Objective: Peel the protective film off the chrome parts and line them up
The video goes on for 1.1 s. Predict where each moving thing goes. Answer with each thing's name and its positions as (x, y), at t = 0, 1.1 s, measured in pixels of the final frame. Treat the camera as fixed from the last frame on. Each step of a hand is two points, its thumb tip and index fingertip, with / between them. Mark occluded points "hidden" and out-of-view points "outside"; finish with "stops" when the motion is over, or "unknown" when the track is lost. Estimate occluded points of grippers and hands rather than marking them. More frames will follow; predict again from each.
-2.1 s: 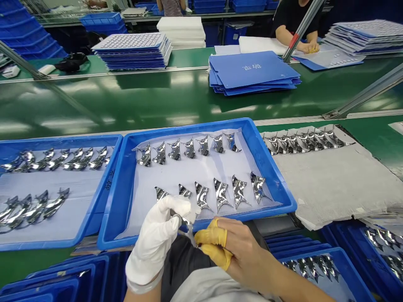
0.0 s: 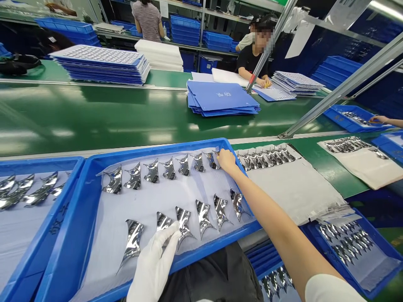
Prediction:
left hand: (153, 245)/(181, 235) (172, 238)/(178, 226)

